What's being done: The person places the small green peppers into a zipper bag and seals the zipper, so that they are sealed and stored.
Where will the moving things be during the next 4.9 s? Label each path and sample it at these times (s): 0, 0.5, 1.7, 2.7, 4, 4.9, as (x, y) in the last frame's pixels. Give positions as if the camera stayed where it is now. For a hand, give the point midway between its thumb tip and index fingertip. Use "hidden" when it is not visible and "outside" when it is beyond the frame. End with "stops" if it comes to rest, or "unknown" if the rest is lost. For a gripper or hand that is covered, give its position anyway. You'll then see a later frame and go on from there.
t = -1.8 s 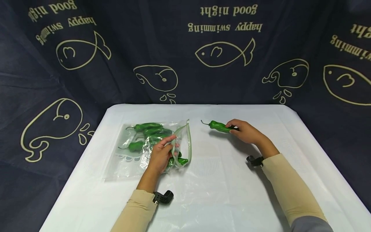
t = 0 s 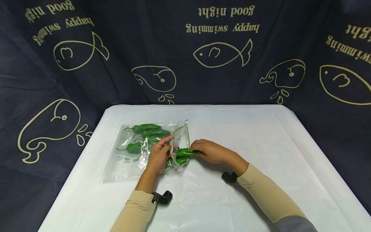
right hand: (193, 155) (188, 156) (188, 153) (184, 152) stops

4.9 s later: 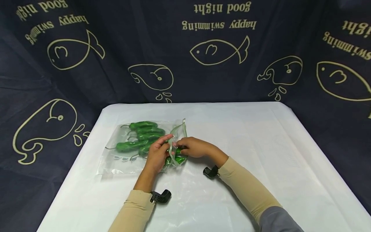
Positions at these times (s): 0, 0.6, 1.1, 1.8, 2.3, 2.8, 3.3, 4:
small green pepper: (178, 152) (178, 152) (178, 153) (179, 153) (178, 154) (177, 155) (178, 155) (170, 152)
left hand: (171, 140) (172, 139) (171, 139) (172, 139) (173, 140) (171, 140) (173, 141) (182, 147)
right hand: (179, 152) (179, 152) (180, 154) (182, 154) (181, 155) (181, 156) (181, 154) (191, 126)

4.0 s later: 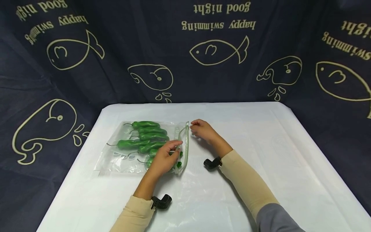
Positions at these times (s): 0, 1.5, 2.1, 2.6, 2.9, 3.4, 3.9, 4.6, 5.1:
left hand: (182, 147) (189, 175) (183, 135) (187, 119) (188, 122) (186, 122) (184, 118) (182, 116) (182, 116)
right hand: (190, 126) (187, 125) (187, 125) (187, 126) (187, 126) (187, 127) (186, 128) (186, 134) (186, 140)

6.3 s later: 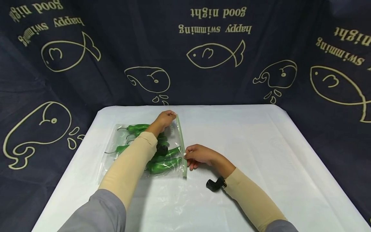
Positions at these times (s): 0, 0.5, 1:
right hand: (187, 159) (187, 169) unknown

